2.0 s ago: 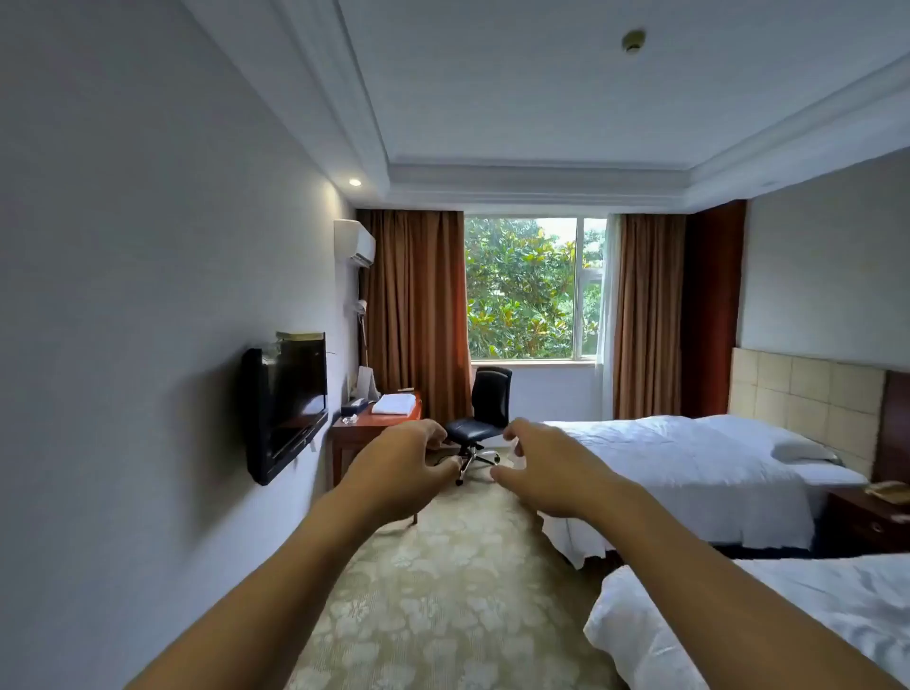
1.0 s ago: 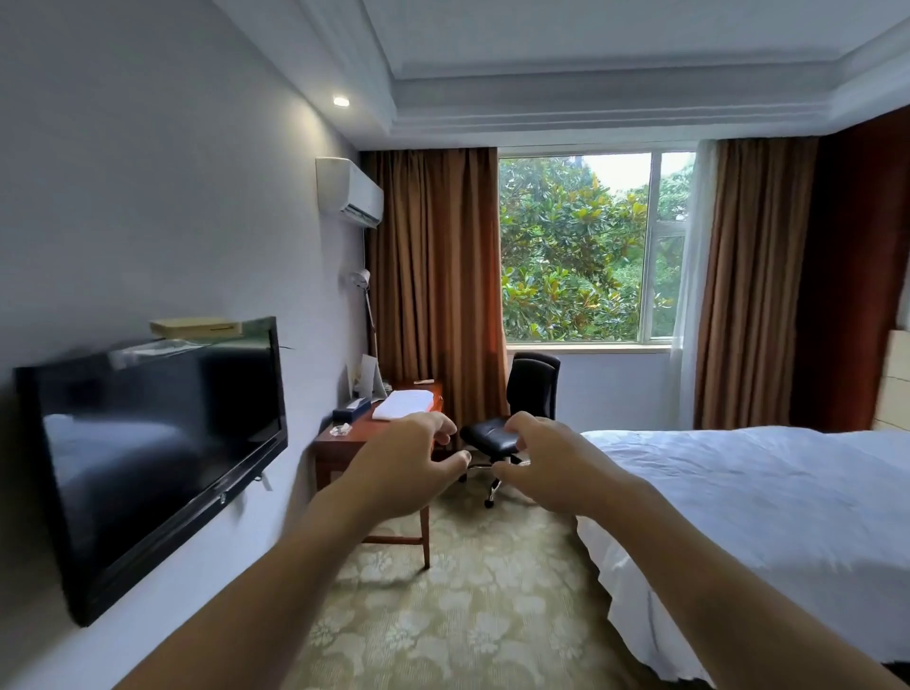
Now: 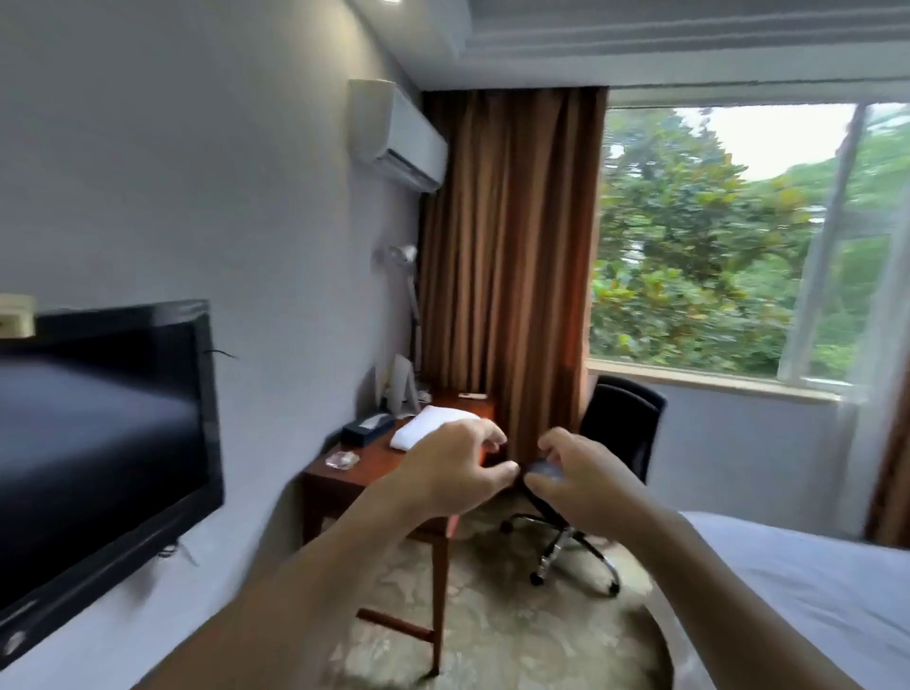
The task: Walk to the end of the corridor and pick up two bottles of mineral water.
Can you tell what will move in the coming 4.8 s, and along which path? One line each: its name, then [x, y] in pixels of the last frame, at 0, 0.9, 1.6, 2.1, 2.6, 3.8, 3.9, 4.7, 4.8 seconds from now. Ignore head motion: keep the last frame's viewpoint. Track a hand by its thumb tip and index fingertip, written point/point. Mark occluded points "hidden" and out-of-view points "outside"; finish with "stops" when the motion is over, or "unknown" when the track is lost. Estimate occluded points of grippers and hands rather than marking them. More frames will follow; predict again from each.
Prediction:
left hand: [519, 466]/[506, 439] outside unknown
right hand: [522, 473]/[536, 447] outside unknown

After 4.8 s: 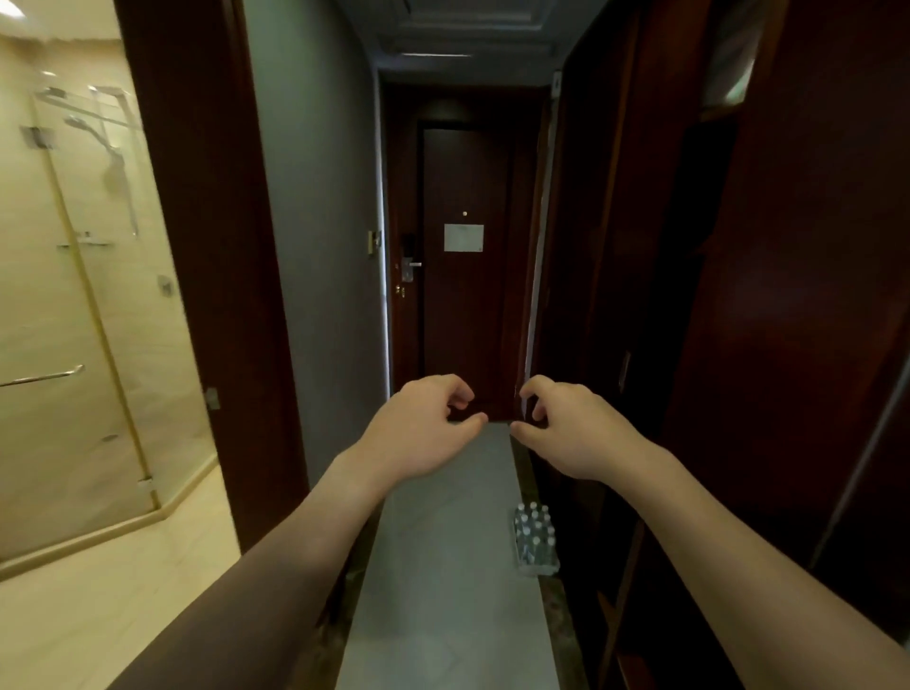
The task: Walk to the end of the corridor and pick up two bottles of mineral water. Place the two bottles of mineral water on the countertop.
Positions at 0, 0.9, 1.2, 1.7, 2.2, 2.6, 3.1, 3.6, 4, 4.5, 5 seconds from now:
clear water bottle with white cap: hidden hidden hidden [525, 511] [525, 511] [525, 541] [524, 513] [541, 343] [542, 255] [576, 250] [616, 273]
clear water bottle with white cap: hidden hidden hidden [533, 520] [533, 520] [533, 544] [532, 517] [554, 347] [555, 254] [585, 253] [594, 279]
left hand: [487, 413]/[478, 394] [522, 302]/[518, 300] [521, 293]/[517, 292] [530, 325]/[532, 327] [526, 450]/[528, 449] [527, 549]/[531, 538] [527, 524]/[530, 509] [547, 352]/[549, 343] [552, 257]/[552, 250] [587, 252]/[588, 246] [601, 267]/[625, 255]
right hand: [505, 420]/[515, 387] [523, 301]/[530, 291] [520, 294]/[526, 288] [529, 330]/[535, 329] [541, 457]/[548, 459] [521, 549]/[540, 544] [525, 520]/[538, 514] [550, 353]/[562, 341] [551, 253]/[563, 243] [587, 251]/[602, 239] [604, 273]/[621, 254]

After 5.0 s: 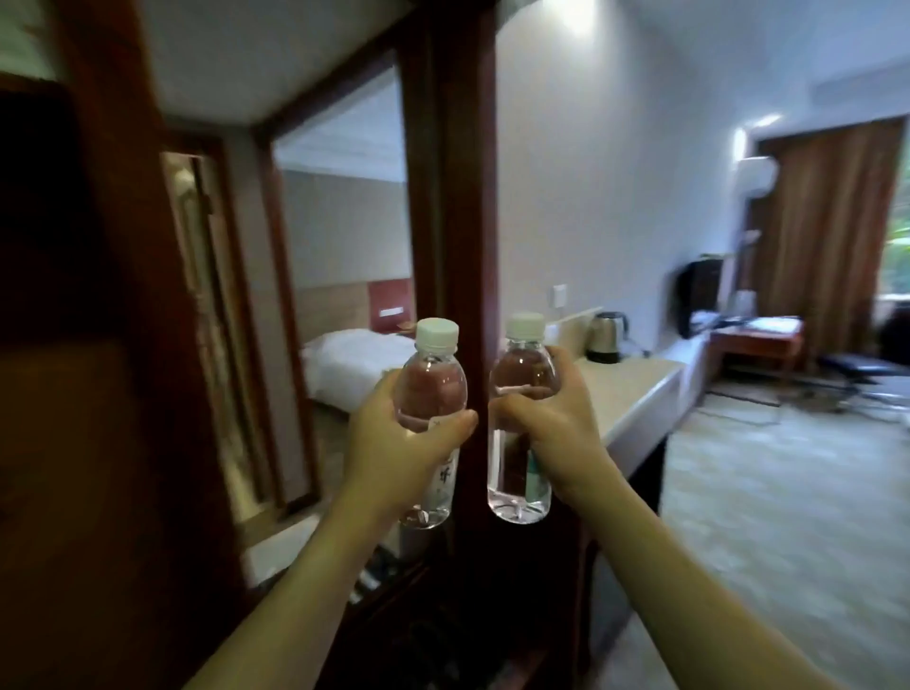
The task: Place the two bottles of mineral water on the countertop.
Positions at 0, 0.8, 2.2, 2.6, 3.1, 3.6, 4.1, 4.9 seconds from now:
clear water bottle with white cap: [429, 425] [712, 354] [637, 304] [609, 328] [609, 351] [604, 356] [576, 347] [565, 349]
clear water bottle with white cap: [522, 421] [779, 361] [673, 306] [630, 314] [621, 341] [617, 348] [587, 342] [576, 342]
left hand: [472, 416]/[446, 383] [741, 348]/[725, 329] [643, 302]/[637, 295] [609, 331]/[603, 326] [608, 354]/[596, 350] [612, 370]/[597, 364] [584, 358]/[570, 355] [572, 364]/[555, 357]
right hand: [493, 413]/[510, 366] [760, 356]/[781, 331] [660, 308]/[663, 296] [618, 319]/[617, 306] [607, 352]/[608, 335] [614, 369]/[607, 358] [587, 362]/[580, 350] [574, 362]/[569, 352]

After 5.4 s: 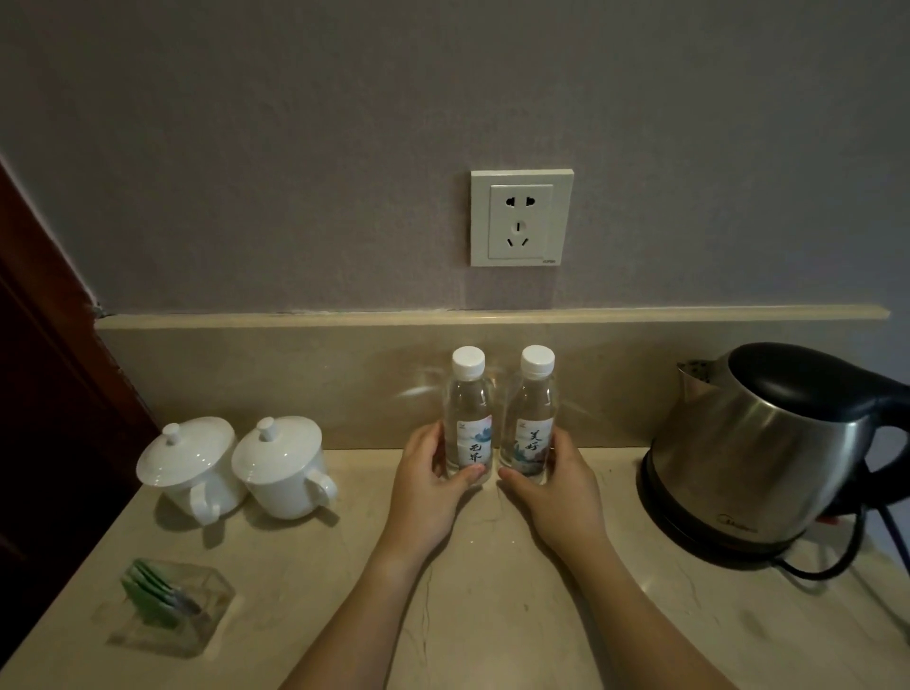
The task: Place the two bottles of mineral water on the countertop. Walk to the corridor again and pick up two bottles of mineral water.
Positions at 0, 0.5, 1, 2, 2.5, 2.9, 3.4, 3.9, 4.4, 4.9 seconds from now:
left hand: [478, 468]/[457, 421] [477, 493]/[442, 454] outside unknown
right hand: [500, 472]/[527, 428] [509, 481]/[546, 457] outside unknown

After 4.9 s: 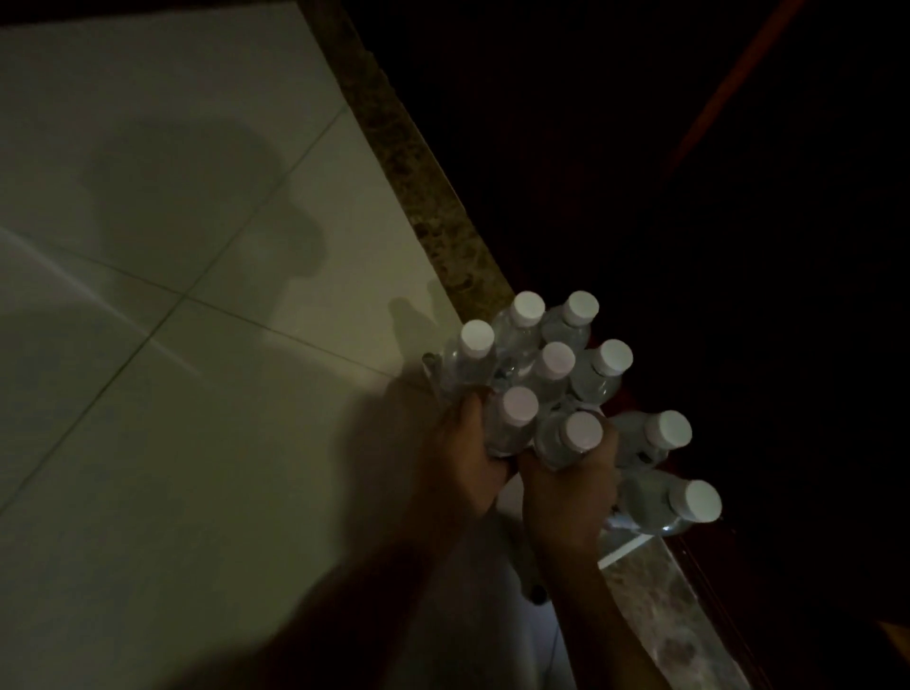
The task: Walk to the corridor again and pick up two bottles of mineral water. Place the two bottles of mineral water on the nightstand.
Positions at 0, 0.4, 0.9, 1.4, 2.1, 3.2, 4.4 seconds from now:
clear water bottle with white cap: [509, 424] [497, 424] [540, 347] hidden hidden hidden hidden
clear water bottle with white cap: [566, 444] [561, 442] [616, 382] hidden hidden hidden hidden
left hand: [519, 432]/[496, 405] [523, 452]/[496, 389] [587, 392]/[547, 298] unknown
right hand: [531, 424]/[563, 403] [533, 433]/[562, 404] [564, 400]/[615, 332] unknown

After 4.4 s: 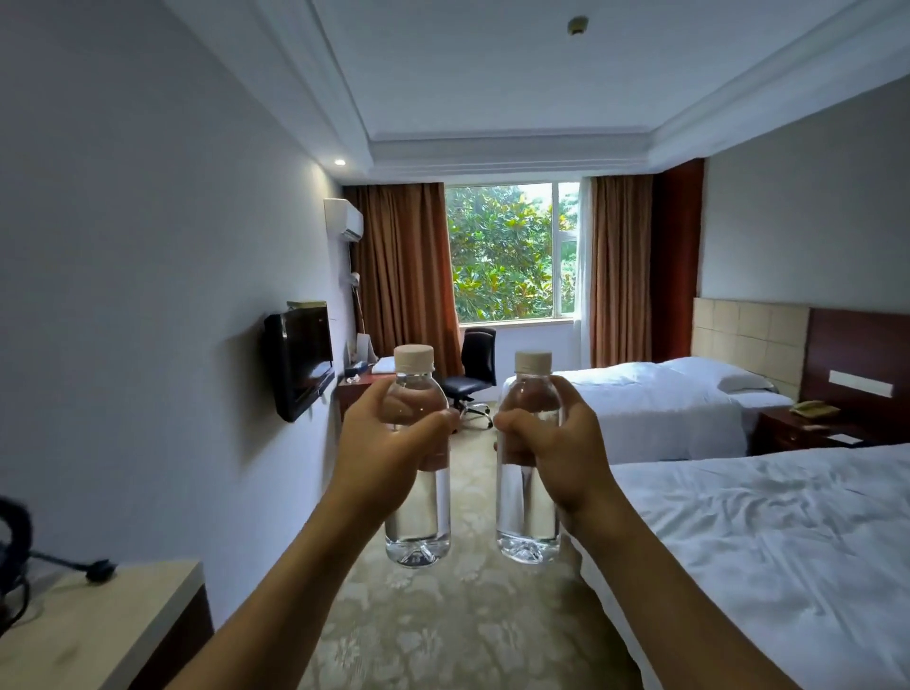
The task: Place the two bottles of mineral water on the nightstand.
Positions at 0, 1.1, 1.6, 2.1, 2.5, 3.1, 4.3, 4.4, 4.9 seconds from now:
clear water bottle with white cap: [417, 457] [437, 336] [439, 322] [437, 311] [459, 306] [522, 298] [616, 301] [624, 302] [670, 297]
clear water bottle with white cap: [530, 458] [456, 339] [453, 323] [447, 312] [470, 307] [531, 298] [623, 304] [632, 305] [679, 299]
left hand: [451, 410]/[432, 391] [448, 325]/[445, 321] [444, 312]/[443, 312] [442, 304]/[440, 303] [465, 300]/[462, 301] [527, 293]/[526, 291] [620, 297]/[622, 296] [628, 297]/[630, 296] [675, 293]/[675, 291]
right hand: [492, 412]/[506, 392] [449, 324]/[452, 321] [447, 315]/[447, 312] [443, 305]/[445, 304] [467, 302]/[469, 300] [529, 294]/[533, 292] [625, 297]/[629, 295] [633, 297]/[639, 295] [679, 294]/[683, 292]

